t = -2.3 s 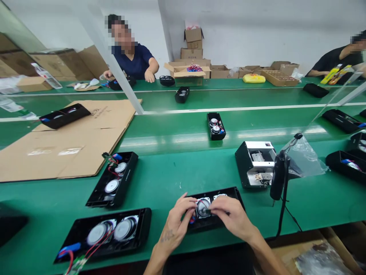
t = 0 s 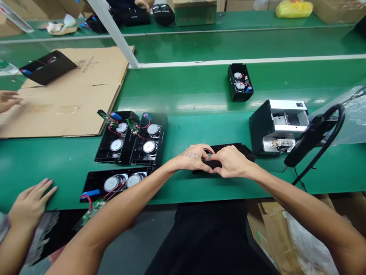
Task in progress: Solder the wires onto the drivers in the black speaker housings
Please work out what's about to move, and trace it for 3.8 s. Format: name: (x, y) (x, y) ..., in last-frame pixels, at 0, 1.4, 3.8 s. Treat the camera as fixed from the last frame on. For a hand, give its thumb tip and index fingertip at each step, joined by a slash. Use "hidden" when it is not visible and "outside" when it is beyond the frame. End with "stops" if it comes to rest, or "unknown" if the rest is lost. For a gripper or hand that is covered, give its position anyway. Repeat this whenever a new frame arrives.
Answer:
black corded electric screwdriver: (308, 141) outside (356, 170)
left hand: (213, 173)/(204, 169) (217, 178)/(214, 177) (216, 181)/(213, 178)
right hand: (215, 169)/(210, 163) (349, 128)/(360, 133) (282, 154)/(298, 146)

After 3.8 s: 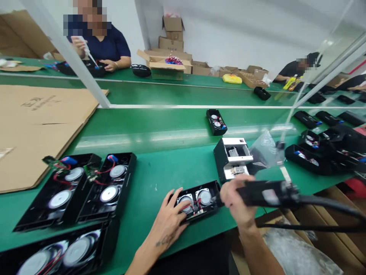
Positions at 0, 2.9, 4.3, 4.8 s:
black speaker housing with two drivers: (196, 202) (194, 197) (188, 126) (184, 123)
black corded electric screwdriver: (260, 194) (286, 192) (249, 171) (249, 171)
left hand: (190, 221)/(186, 219) (181, 192)/(181, 197) (191, 136)/(189, 133) (113, 209)/(115, 188)
right hand: (228, 187)/(236, 179) (260, 185)/(269, 182) unknown

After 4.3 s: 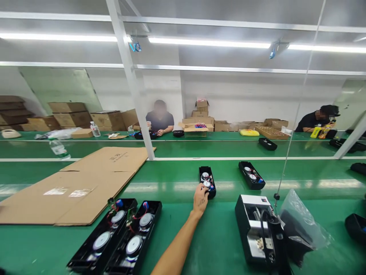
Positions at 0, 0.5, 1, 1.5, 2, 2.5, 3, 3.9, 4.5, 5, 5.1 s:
black speaker housing with two drivers: (207, 182) (226, 181) stops
black speaker housing with two drivers: (136, 235) (137, 236) (196, 269) (201, 259) outside outside outside (219, 270) (220, 272) outside outside
black corded electric screwdriver: (278, 243) (278, 243) (278, 243) (278, 243) (278, 243) (278, 243) (278, 243) (278, 243) (278, 243) (288, 239) (295, 250)
left hand: (212, 188)/(210, 184) (138, 260)/(145, 235) outside/(225, 272) (173, 243)/(174, 229) outside outside outside outside outside outside outside

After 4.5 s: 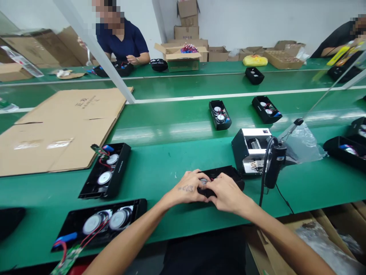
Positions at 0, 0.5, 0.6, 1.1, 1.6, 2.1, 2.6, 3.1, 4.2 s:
black speaker housing with two drivers: (215, 184) (215, 192) (215, 192) (214, 192) (215, 191) (214, 191) (214, 191) (216, 191) (216, 189)
black corded electric screwdriver: (275, 165) (281, 160) (284, 167) (326, 162) (316, 187) (286, 202) (331, 202) outside (293, 175)
left hand: (207, 202)/(203, 198) (208, 211)/(204, 206) (208, 210)/(203, 206) (208, 210)/(202, 206) (208, 210)/(204, 205) (209, 210)/(204, 205) (209, 210)/(205, 206) (209, 210)/(204, 204) (211, 209)/(207, 205)
right hand: (211, 198)/(203, 190) (270, 162)/(282, 155) (272, 164)/(282, 161) (293, 152)/(303, 151) (280, 178)/(288, 170) (255, 197)/(262, 190) (305, 192)/(306, 183) (323, 153)/(338, 151) (263, 172)/(271, 163)

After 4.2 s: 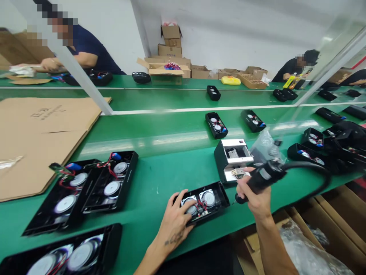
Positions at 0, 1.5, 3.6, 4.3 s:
black corded electric screwdriver: (261, 180) (262, 211) (219, 233) (280, 164)
left hand: (196, 226)/(192, 221) (198, 227)/(201, 229) (196, 220)/(200, 215) (183, 222)/(185, 219)
right hand: (239, 180)/(245, 171) (246, 208)/(247, 196) (186, 227)/(193, 225) (257, 157)/(265, 158)

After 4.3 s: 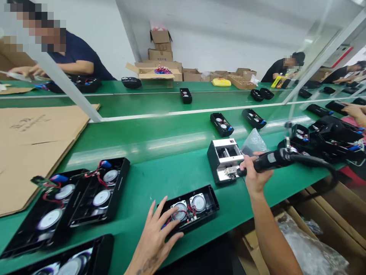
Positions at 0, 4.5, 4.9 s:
black speaker housing with two drivers: (190, 209) (176, 130) (176, 130)
black speaker housing with two drivers: (103, 190) (177, 207) (187, 217)
black corded electric screwdriver: (266, 161) (238, 170) (238, 170)
right hand: (245, 156)/(253, 156) (196, 221)/(197, 197) (215, 221)/(207, 209)

